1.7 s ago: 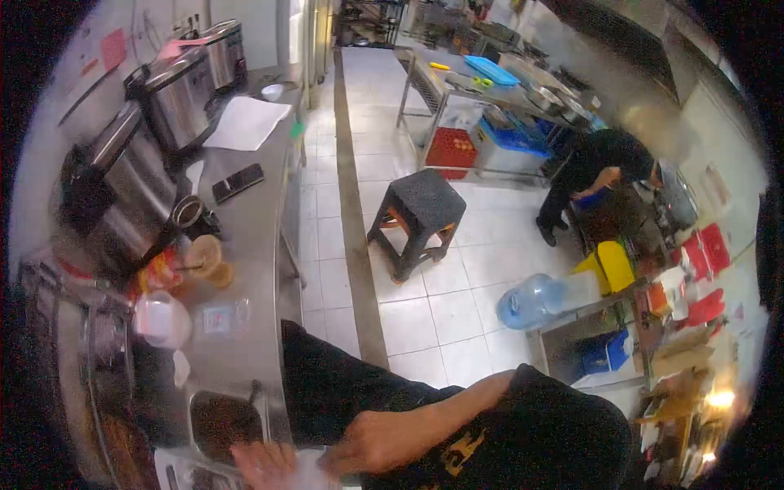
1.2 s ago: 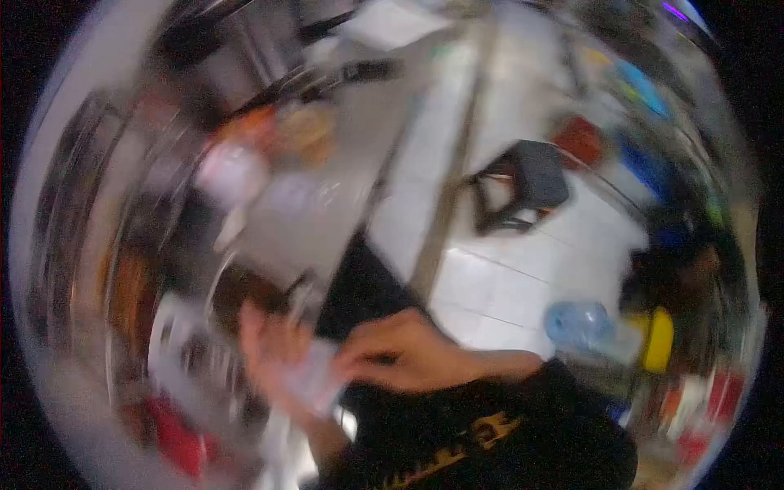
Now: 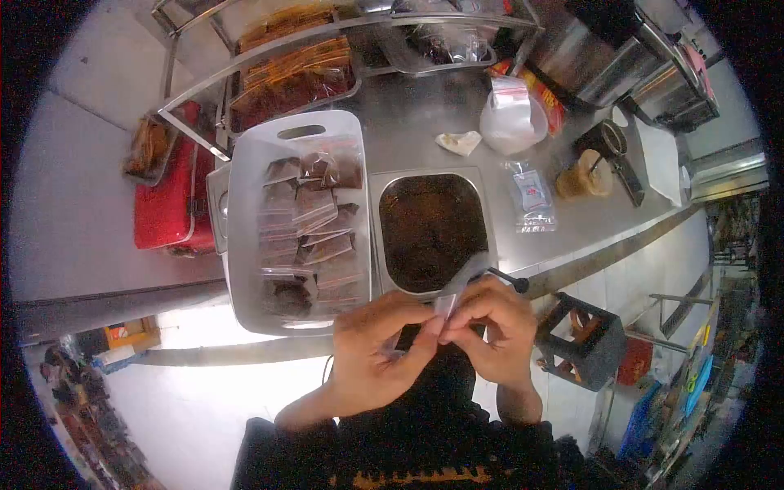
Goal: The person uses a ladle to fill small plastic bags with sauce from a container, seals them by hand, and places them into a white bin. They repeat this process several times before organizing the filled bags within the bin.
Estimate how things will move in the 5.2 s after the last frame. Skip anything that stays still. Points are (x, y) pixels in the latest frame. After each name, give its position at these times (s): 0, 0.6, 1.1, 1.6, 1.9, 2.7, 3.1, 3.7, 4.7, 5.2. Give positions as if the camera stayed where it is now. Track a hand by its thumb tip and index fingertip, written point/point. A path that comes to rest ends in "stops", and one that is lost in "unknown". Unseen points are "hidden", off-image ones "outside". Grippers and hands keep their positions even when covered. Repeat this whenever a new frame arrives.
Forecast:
black ladle: (488, 271) (488, 271) (488, 271) (488, 271) (488, 271) (488, 271) (488, 271) (488, 271) (488, 271) (464, 256)
small clear zip bag: (458, 284) (421, 262) (408, 265) (415, 263) (414, 278) (431, 278) (446, 282) (416, 324) (430, 340) (411, 359)
stack of empty zip bags: (394, 348) hidden hidden hidden hidden hidden (343, 342) hidden hidden hidden
left hand: (449, 331)/(444, 314) (435, 314)/(429, 309) (432, 317)/(431, 308) (426, 329)/(426, 314) (428, 341)/(425, 327) (429, 322)/(421, 323) (433, 339)/(420, 327) (377, 319)/(374, 312) (426, 349)/(434, 304) (429, 395)/(422, 330)
right hand: (445, 328)/(457, 316) (448, 314)/(442, 296) (436, 331)/(435, 293) (432, 328)/(444, 317) (426, 347)/(440, 334) (453, 321)/(468, 323) (452, 315)/(463, 297) (443, 349)/(461, 311) (455, 348)/(482, 312) (477, 265)/(484, 252)

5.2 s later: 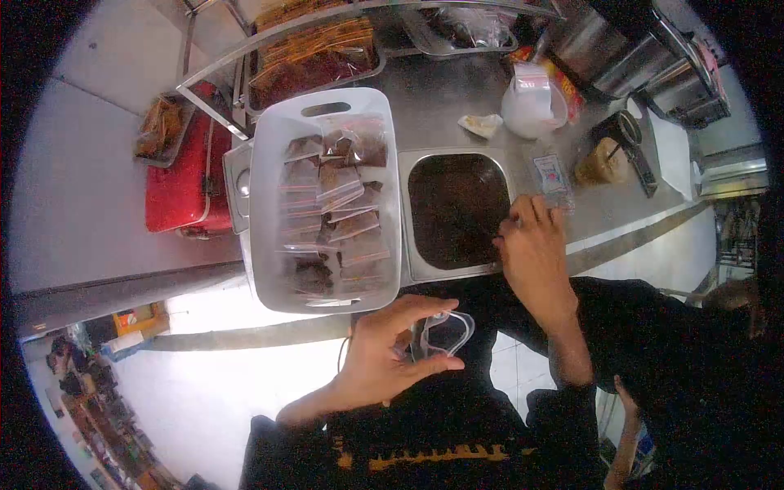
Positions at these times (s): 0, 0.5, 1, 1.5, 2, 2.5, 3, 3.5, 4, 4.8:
black ladle: (490, 235) (468, 216) (498, 208) (565, 184) (565, 180) (553, 194) (565, 200) (536, 185) (507, 213) (515, 200)
small clear zip bag: (443, 334) (431, 331) (396, 297) (429, 213) (433, 206) (444, 212) (446, 209) (441, 209) (386, 202) (388, 209)
left hand: (460, 372)/(455, 305) (453, 361)/(447, 303) (430, 335)/(407, 255) (456, 245)/(427, 180) (460, 234)/(430, 177) (487, 236)/(449, 184) (485, 236)/(447, 194) (474, 237)/(441, 186) (427, 224)/(388, 175) (423, 229)/(389, 185)
right hand: (503, 244)/(509, 231) (488, 226)/(488, 215) (525, 230)/(528, 223) (610, 230)/(613, 221) (616, 227)/(621, 216) (618, 240)/(628, 226) (624, 244)/(640, 235) (596, 241)/(606, 224) (538, 229)/(537, 217) (568, 243)/(567, 231)

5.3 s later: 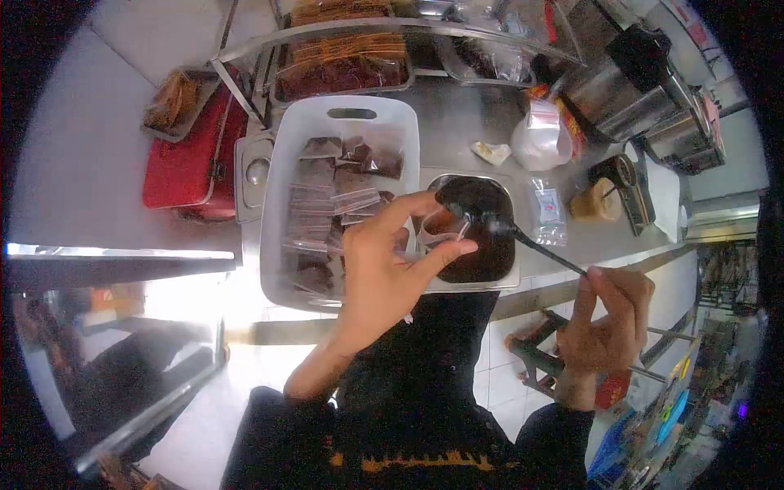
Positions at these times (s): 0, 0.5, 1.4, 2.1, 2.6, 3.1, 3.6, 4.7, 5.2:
black ladle: (517, 235) (533, 213) hidden hidden (512, 288) stops
small clear zip bag: (441, 228) (441, 217) (458, 287) (390, 212) (381, 145) (383, 156) stops
small clear zip bag: hidden hidden hidden hidden hidden (348, 288) (362, 284) (411, 253) (422, 250)
stack of empty zip bags: (407, 314) (403, 308) hidden hidden (305, 289) (341, 286) (359, 282) hidden hidden
left hand: (467, 249)/(439, 203) (458, 242)/(432, 196) (418, 291)/(416, 270) (353, 211)/(346, 192) (265, 198)/(267, 212) (314, 189)/(324, 210) (326, 194)/(337, 210) (428, 291)/(408, 281) (433, 287)/(417, 277)
right hand: (585, 278)/(595, 273) (564, 273)/(565, 259) (478, 285)/(471, 268) (391, 200)/(384, 190) (381, 149)/(367, 138) (386, 296)/(380, 290) (394, 286)/(397, 281) (411, 289)/(432, 283) (423, 288)/(437, 277)

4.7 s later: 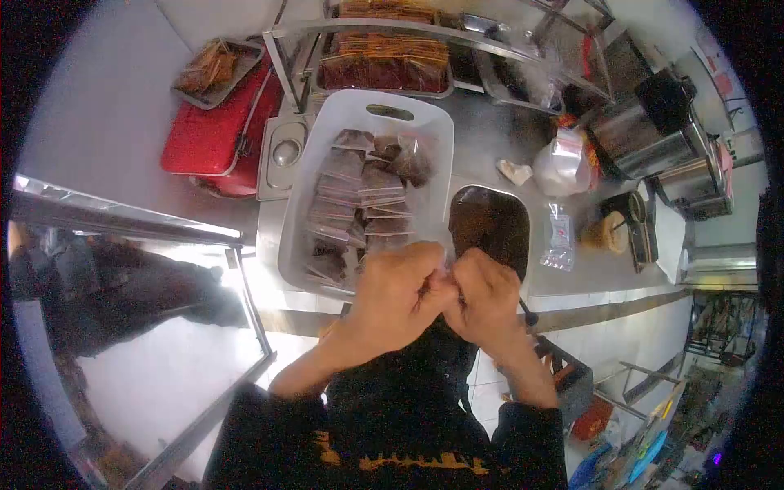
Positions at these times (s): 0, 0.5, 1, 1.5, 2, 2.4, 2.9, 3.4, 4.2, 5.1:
black ladle: (522, 304) (522, 304) (522, 304) (522, 304) (522, 304) (493, 252) (523, 262) (586, 255) (575, 254) (570, 226)
small clear zip bag: (441, 251) (449, 250) (458, 256) (471, 262) (457, 293) (417, 276) (451, 243) (491, 231) (502, 235) (489, 226)
stack of empty zip bags: hidden hidden hidden (381, 299) hidden hidden hidden (440, 305) (450, 309) (442, 306)
left hand: (453, 289)/(435, 277) (455, 287)/(442, 275) (465, 283)/(450, 278) (455, 311)/(474, 296) (458, 316)/(471, 267) (439, 303)/(426, 245) (470, 273)/(462, 205) (501, 263)/(498, 203) (523, 264)/(507, 218) (502, 257)/(491, 198)
right hand: (435, 286)/(456, 282) (443, 287)/(460, 278) (457, 275)/(471, 284) (479, 289)/(492, 271) (518, 296)/(535, 288) (507, 261)/(507, 254) (539, 287)/(543, 279) (609, 299)/(614, 287) (608, 301)/(617, 291) (589, 280)/(593, 267)

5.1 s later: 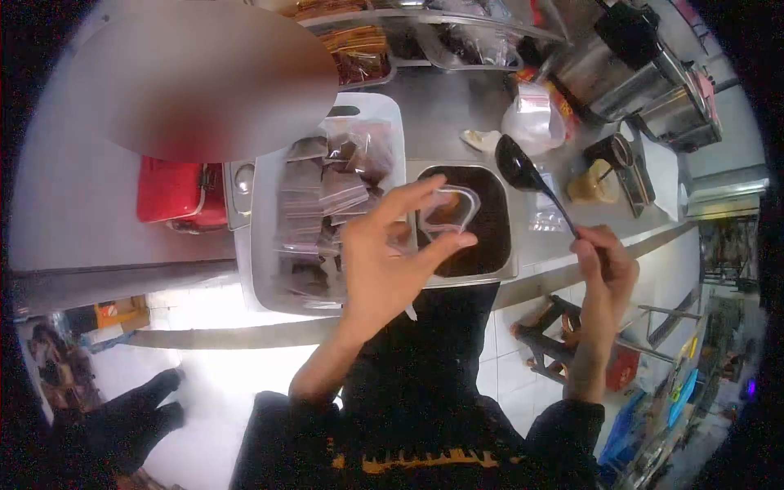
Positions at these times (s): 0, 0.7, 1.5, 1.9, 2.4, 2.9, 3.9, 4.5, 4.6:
black ladle: (544, 191) (487, 238) (552, 226) (542, 232) (540, 219) (517, 226) hidden (454, 287) (454, 287)
small clear zip bag: (445, 214) (361, 223) (450, 223) (451, 228) (452, 225) (427, 220) (398, 309) (270, 306) (245, 296)
stack of empty zip bags: (410, 310) (364, 312) (415, 314) (417, 316) (417, 316) (399, 314) hidden hidden hidden
left hand: (467, 245)/(442, 182) (394, 245)/(359, 190) (469, 251)/(443, 190) (475, 253)/(442, 197) (480, 252)/(448, 196) (452, 245)/(422, 189) (393, 323)/(392, 312) (250, 316)/(244, 309) (227, 309)/(221, 304)
right hand: (577, 248)/(578, 232) (516, 255)/(516, 245) (596, 274)/(604, 258) (589, 279)/(601, 264) (584, 272)/(593, 256) (557, 261)/(560, 246) (430, 315)/(405, 297) (313, 183)/(302, 178) (311, 172)/(305, 168)

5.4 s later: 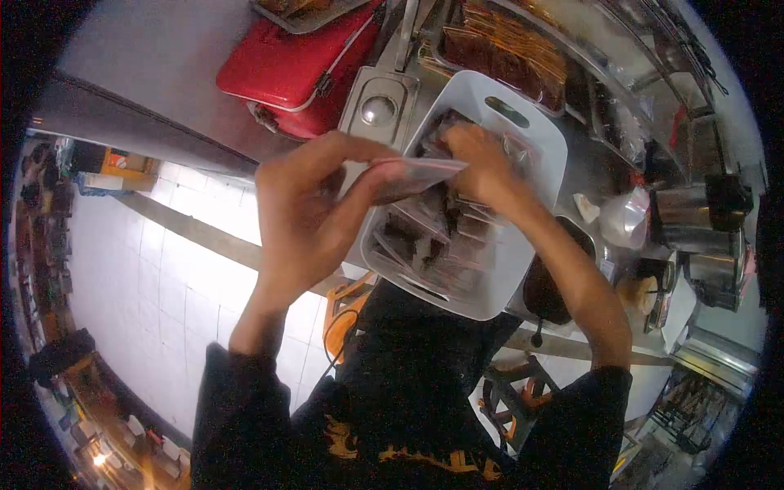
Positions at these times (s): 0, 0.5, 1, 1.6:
small clear zip bag: (414, 178) (473, 161) (476, 148) hidden
stack of empty zip bags: hidden hidden (398, 93) (348, 191)
sauce-filled zip bags: (419, 216) (419, 216) (419, 213) (438, 207)
left hand: (390, 172)/(385, 164) (470, 145)/(475, 142) (461, 128)/(476, 123) (414, 236)/(412, 236)
right hand: (451, 161)/(456, 152) (464, 126)/(466, 105) (441, 241)/(430, 198) (447, 216)/(446, 203)

